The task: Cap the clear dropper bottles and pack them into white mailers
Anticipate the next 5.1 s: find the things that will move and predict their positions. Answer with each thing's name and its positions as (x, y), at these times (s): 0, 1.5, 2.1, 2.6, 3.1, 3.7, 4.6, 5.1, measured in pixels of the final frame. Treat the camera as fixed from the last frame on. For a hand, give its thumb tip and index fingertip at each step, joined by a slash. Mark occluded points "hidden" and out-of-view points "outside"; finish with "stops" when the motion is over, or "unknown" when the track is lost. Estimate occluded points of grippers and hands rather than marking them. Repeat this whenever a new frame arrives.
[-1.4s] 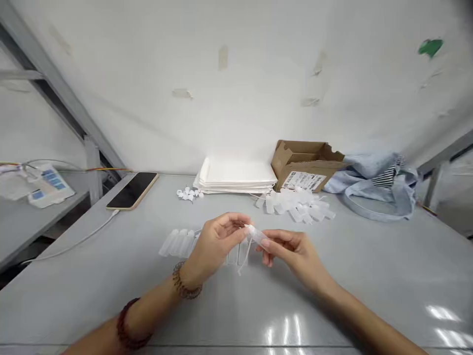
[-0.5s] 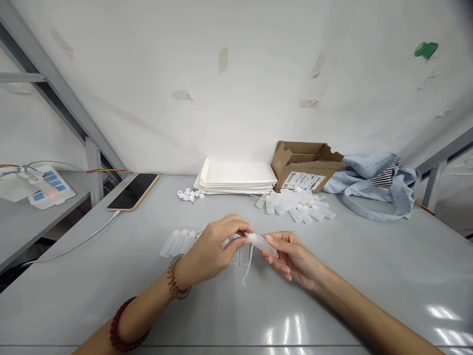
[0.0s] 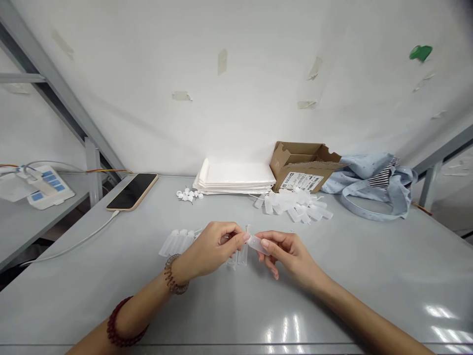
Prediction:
clear dropper bottle: (257, 245) (267, 232) hidden hidden hidden hidden hidden hidden
small white cap: (247, 238) (254, 230) hidden hidden hidden hidden hidden hidden
small white cap: hidden hidden hidden hidden hidden (203, 202) (242, 231) (243, 234)
left hand: (249, 234)/(243, 252) (248, 234)/(255, 229) (223, 207)/(222, 198) (186, 201)/(192, 199) (201, 197)/(205, 194) (204, 200)/(205, 203) (243, 223)/(243, 233) (245, 224)/(243, 233)
right hand: (262, 240)/(250, 243) (272, 232)/(261, 228) (297, 196)/(292, 194) (258, 245)/(253, 233) (240, 280)/(239, 238) (240, 272)/(238, 240) (251, 268)/(245, 240) (254, 270)/(247, 261)

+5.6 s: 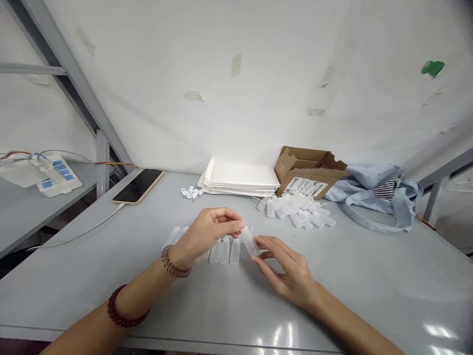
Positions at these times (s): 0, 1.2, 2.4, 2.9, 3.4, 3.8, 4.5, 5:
clear dropper bottle: (250, 244) (256, 246) (261, 240) (262, 242) (262, 241) hidden hidden hidden
small white cap: (243, 228) (246, 237) (250, 238) (249, 239) (251, 240) hidden hidden hidden
left hand: (246, 224)/(243, 227) (250, 234)/(241, 246) (254, 241)/(253, 244) (253, 234)/(244, 255) (254, 242)/(250, 247) (238, 219)/(238, 205) (208, 194)/(209, 188) (194, 199)/(196, 192)
right hand: (260, 259)/(252, 240) (263, 259)/(253, 240) (270, 234)/(265, 253) (269, 251)/(261, 240) (267, 237)/(275, 256) (294, 211)/(291, 218) (303, 200)/(306, 202) (262, 235)/(261, 231)

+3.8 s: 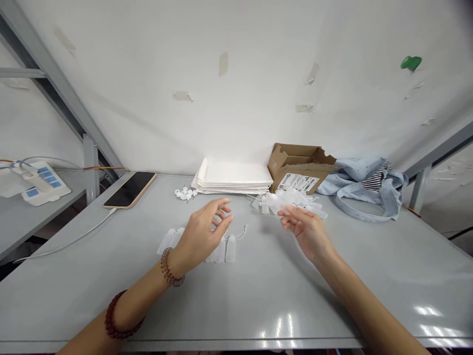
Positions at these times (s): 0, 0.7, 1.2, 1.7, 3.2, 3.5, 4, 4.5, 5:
clear dropper bottle: (231, 249) (231, 249) (231, 249) (233, 253) (258, 224) (257, 224) (261, 227) (262, 222) (254, 230)
left hand: (232, 217)/(232, 203) (200, 194)/(202, 188) (188, 200)/(190, 193) (190, 204)/(193, 201) (244, 221)/(250, 219) (243, 223)/(245, 220) (243, 232)/(247, 226) (240, 248)/(242, 239) (244, 233)/(246, 230)
right hand: (286, 206)/(284, 213) (295, 195)/(298, 197) (256, 232)/(255, 228) (232, 264)/(225, 248) (273, 220)/(260, 216) (271, 220)/(258, 219) (271, 232)/(260, 222) (275, 254)/(271, 230) (257, 228)/(259, 249)

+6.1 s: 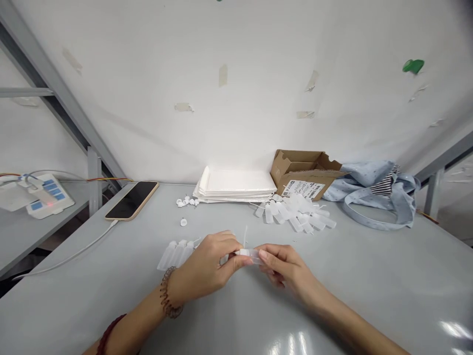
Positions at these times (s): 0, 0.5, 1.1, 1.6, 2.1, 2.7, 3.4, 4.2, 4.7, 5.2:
clear dropper bottle: (254, 256) (260, 240) (254, 254) (274, 226) (277, 233) stops
clear dropper bottle: (224, 270) (224, 270) (224, 270) (224, 270) (224, 270) (233, 262) (237, 255) (238, 244) (239, 250) (237, 253)
small white cap: (242, 253) (247, 236) (244, 249) (262, 223) (265, 235) stops
small white cap: (183, 222) (183, 222) (183, 222) (183, 222) (184, 215) (206, 211) (236, 234) (230, 229) (234, 231) (233, 236)
left hand: (251, 256)/(234, 271) (239, 231)/(235, 244) (247, 242)/(234, 262) (189, 212)/(189, 216) (187, 218)/(188, 222) (212, 217)/(212, 210) (236, 227)/(237, 231) (231, 224)/(232, 227) (233, 228)/(236, 218) (237, 232)/(235, 225)
right hand: (258, 250)/(260, 268) (262, 246)/(255, 245) (257, 251)/(249, 266) (270, 226)/(270, 224) (225, 285)/(224, 249) (231, 276)/(227, 244) (238, 270)/(236, 244) (246, 259)/(242, 241) (244, 254)/(237, 266) (239, 258)/(235, 266)

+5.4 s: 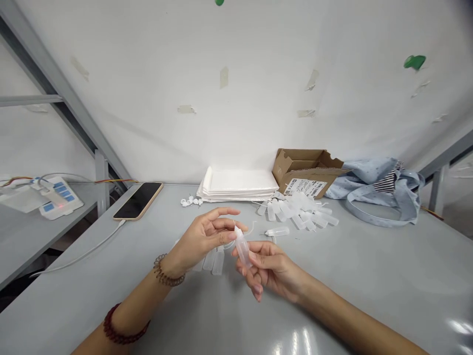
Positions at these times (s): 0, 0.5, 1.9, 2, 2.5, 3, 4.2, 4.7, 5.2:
clear dropper bottle: (244, 250) (240, 247) (250, 238) (250, 240) (252, 231) (279, 220) (278, 226) stops
clear dropper bottle: (218, 262) (218, 262) (218, 262) (218, 262) (218, 262) (218, 262) (218, 262) (217, 266) (236, 249)
small white cap: (238, 232) (233, 240) (239, 236) (239, 238) (242, 227) (268, 220) stops
small white cap: hidden hidden hidden hidden hidden hidden hidden (183, 215) (223, 217)
left hand: (238, 230)/(240, 216) (242, 228)/(220, 245) (241, 232)/(236, 250) (241, 236)/(237, 250) (231, 227)/(236, 224) (201, 205)/(201, 199) (185, 214)/(184, 214) (183, 218)/(185, 218) (224, 219)/(224, 217)
right hand: (245, 254)/(236, 261) (247, 256)/(240, 240) (253, 237)/(247, 248) (255, 234)/(257, 250) (260, 226)/(260, 240) (279, 220)/(271, 217) (228, 267)/(220, 251) (215, 280)/(213, 249) (243, 256)/(234, 234)

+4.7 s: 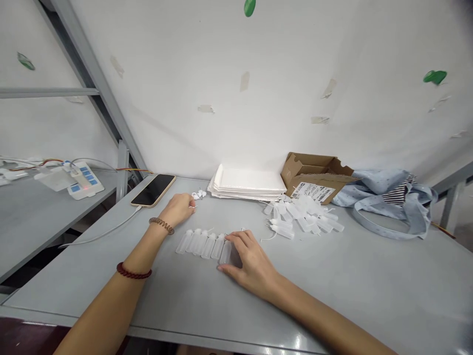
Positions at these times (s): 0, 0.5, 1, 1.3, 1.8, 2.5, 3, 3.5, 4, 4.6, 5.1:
clear dropper bottle: (225, 254) (248, 237) (249, 236) (248, 240) (246, 232) (254, 238) (256, 233) (257, 240) (256, 236) (260, 239) (262, 227)
small white cap: (193, 207) (233, 211) (243, 220) (242, 228) (240, 221) (245, 226) (247, 227) (244, 231) (244, 231) (248, 235) (247, 229)
left hand: (193, 209)/(194, 210) (235, 213)/(234, 211) (246, 219)/(246, 219) (246, 223)/(244, 224) (245, 220)/(242, 221) (245, 225)/(249, 214) (250, 222)/(238, 238) (248, 231)/(246, 240) (248, 228)/(235, 243) (251, 232)/(247, 242) (250, 228)/(246, 239)
right hand: (221, 269)/(221, 240) (250, 248)/(245, 226) (251, 250)/(245, 234) (253, 251)/(244, 246) (253, 248)/(240, 240) (254, 240)/(261, 242) (259, 243)/(255, 251) (257, 242)/(268, 243) (259, 245)/(266, 258) (261, 237)/(273, 243) (261, 235)/(257, 228)

